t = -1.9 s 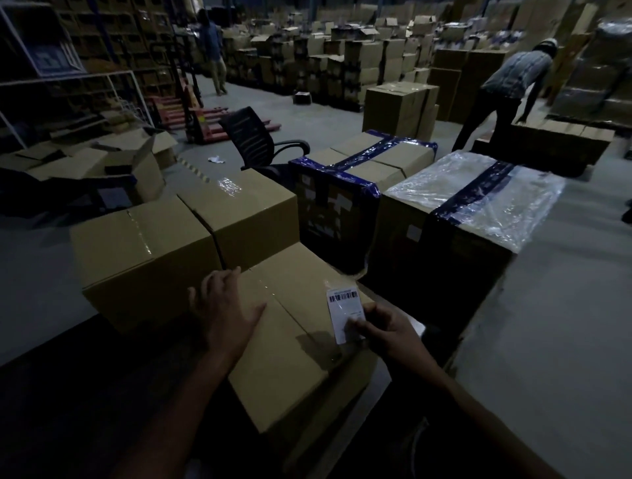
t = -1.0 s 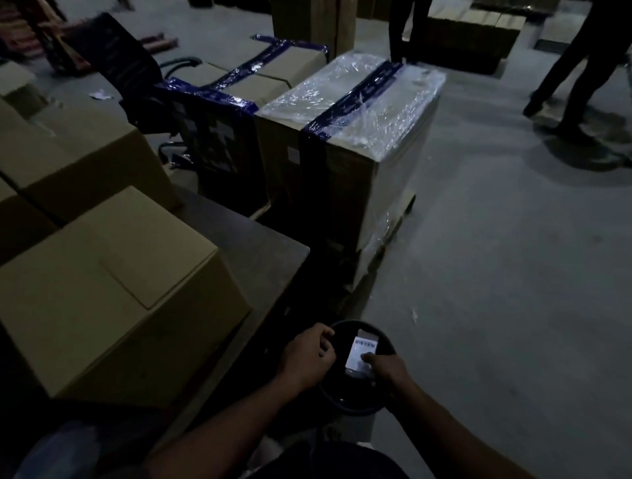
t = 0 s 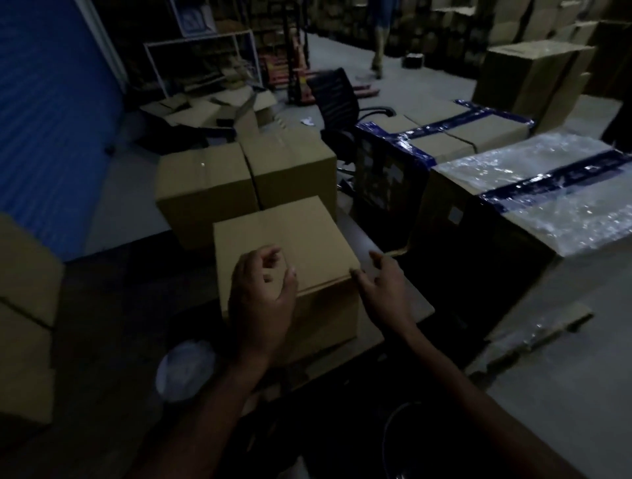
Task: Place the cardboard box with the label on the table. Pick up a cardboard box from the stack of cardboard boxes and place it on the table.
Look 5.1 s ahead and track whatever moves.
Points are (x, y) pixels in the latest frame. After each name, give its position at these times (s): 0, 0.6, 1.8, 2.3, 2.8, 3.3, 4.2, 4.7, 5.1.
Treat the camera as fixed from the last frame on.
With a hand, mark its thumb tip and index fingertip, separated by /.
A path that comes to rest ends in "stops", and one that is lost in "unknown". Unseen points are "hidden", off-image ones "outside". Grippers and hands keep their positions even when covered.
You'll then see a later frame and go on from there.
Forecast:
brown cardboard box: (288, 272) (250, 284) (264, 98) (282, 102) (282, 110) (287, 106) stops
left hand: (291, 266)/(278, 248) (198, 292)/(171, 280) (195, 56)/(182, 56) (237, 52)/(218, 56) (237, 54)/(221, 59) (203, 58)/(173, 41) outside unknown
right hand: (354, 267)/(369, 254) (292, 268)/(293, 261) (301, 41)/(309, 53) (317, 42)/(320, 52) (318, 49)/(324, 54) (262, 65)/(280, 45) outside outside outside

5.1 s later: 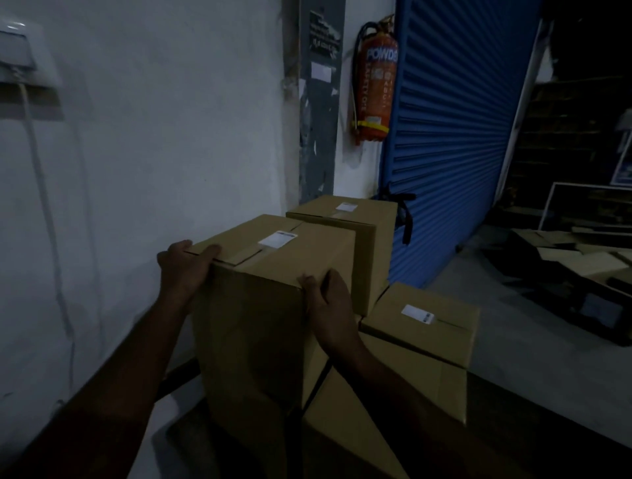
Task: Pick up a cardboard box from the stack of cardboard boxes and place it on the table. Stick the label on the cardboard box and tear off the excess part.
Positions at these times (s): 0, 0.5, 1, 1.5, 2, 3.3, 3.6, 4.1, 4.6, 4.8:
brown cardboard box: (272, 301) (342, 308) outside hidden hidden hidden hidden hidden hidden hidden
white barcode label: (278, 239) (325, 214) outside outside outside hidden hidden hidden hidden hidden
left hand: (218, 244)/(190, 241) (228, 237)/(180, 219) outside outside outside unknown
right hand: (301, 268)/(309, 274) (418, 297)/(412, 258) outside unknown

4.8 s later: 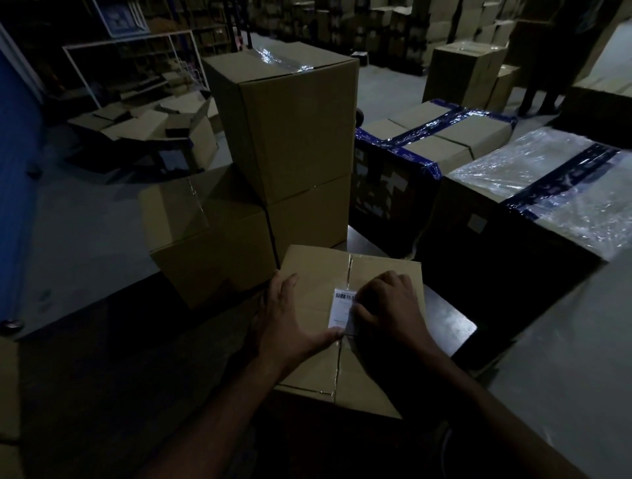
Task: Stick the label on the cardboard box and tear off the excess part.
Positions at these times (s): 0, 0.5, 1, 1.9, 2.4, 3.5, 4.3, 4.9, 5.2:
brown cardboard box: (350, 336) (348, 335) (347, 335) (361, 354) (363, 353) (361, 342) stops
left hand: (344, 329)/(295, 271) (345, 329)/(295, 272) (345, 329)/(293, 270) (346, 312)/(279, 266) (345, 317)/(286, 272) (338, 304)/(278, 278) (342, 305)/(285, 282) stops
right hand: (351, 304)/(357, 294) (354, 304)/(359, 293) (359, 305)/(365, 296) (348, 303)/(346, 297) (348, 312)/(346, 301) (372, 304)/(364, 300) (355, 306)/(349, 294) (364, 311)/(364, 301) (368, 310)/(367, 299)

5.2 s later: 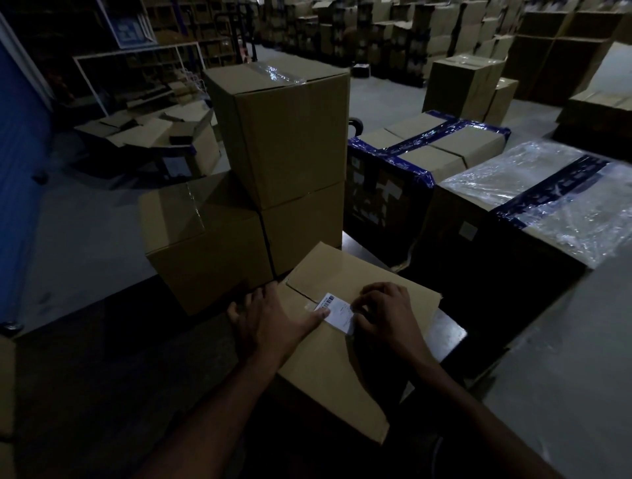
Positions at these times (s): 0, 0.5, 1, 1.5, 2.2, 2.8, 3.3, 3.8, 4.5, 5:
left hand: (329, 308)/(276, 285) (328, 303)/(273, 279) (321, 299)/(260, 274) (334, 310)/(276, 271) (333, 312)/(278, 272) (333, 310)/(274, 271) stops
right hand: (355, 312)/(355, 302) (370, 328)/(377, 309) (367, 293)/(367, 284) (356, 308)/(355, 295) (359, 307)/(356, 297) (355, 306)/(353, 305) (355, 305)/(353, 301) (356, 297)/(355, 291) (359, 290)/(355, 291) (354, 287)/(358, 291)

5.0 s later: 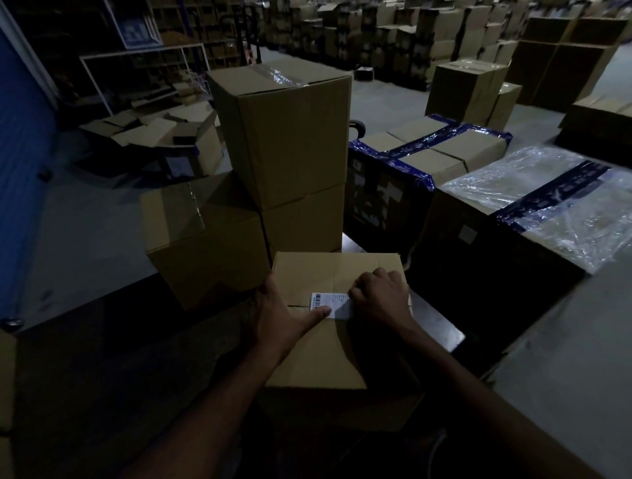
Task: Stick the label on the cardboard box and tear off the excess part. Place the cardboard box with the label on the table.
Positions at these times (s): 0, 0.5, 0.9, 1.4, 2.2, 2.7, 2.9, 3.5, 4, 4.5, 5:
brown cardboard box: (339, 338) (341, 338) (342, 338) (344, 340) (331, 335) (331, 335) (331, 335) (331, 335) (331, 335) (304, 348) (185, 317)
white barcode label: (331, 305) (329, 305) (332, 304) (328, 304) (437, 341) outside outside hidden hidden hidden hidden
left hand: (330, 309)/(271, 269) (329, 308)/(270, 269) (329, 308)/(271, 269) (291, 281)/(269, 269) (372, 311)/(367, 290) outside/(538, 469) outside (529, 431)/(524, 413) (389, 329)/(378, 315) (245, 344)/(213, 334) outside
right hand: (351, 288)/(356, 292) (343, 290)/(354, 296) (339, 290)/(346, 301) (339, 288)/(338, 281) (456, 355)/(455, 355) outside outside (524, 446)/(524, 453) (424, 346)/(427, 327) (360, 357)/(363, 327) (258, 327)/(270, 279)

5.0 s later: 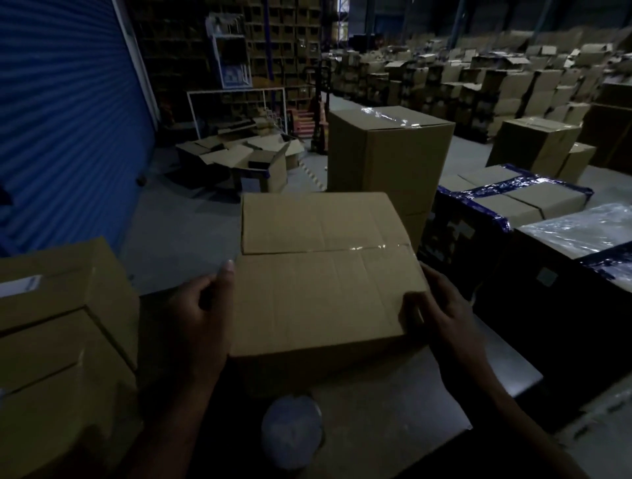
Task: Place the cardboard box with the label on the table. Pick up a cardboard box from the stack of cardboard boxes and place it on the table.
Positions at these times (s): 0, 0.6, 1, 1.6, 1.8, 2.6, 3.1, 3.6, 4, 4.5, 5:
brown cardboard box: (326, 286) (281, 181) (296, 171) (298, 179) (298, 180) (283, 187) stops
brown cardboard box with label: (59, 395) (59, 395) (59, 395) (59, 395) (59, 395) (59, 395) (68, 423) (118, 424) (197, 393) (324, 366) (347, 366)
left hand: (230, 265)/(230, 310) (207, 159)/(208, 150) (248, 129)/(252, 131) (260, 136)/(246, 129) (264, 138)/(244, 128) (86, 303)/(35, 299) outside outside (78, 419)/(38, 447) (309, 351)/(279, 366) (368, 335)/(305, 305)
right hand: (415, 289)/(415, 261) (345, 147)/(359, 125) (351, 146)/(359, 119) (355, 145)/(366, 122) (351, 149)/(361, 124) (131, 305)/(124, 279) outside (50, 420)/(75, 370) (199, 358)/(222, 324) (388, 335)/(403, 317) (400, 353)/(401, 325)

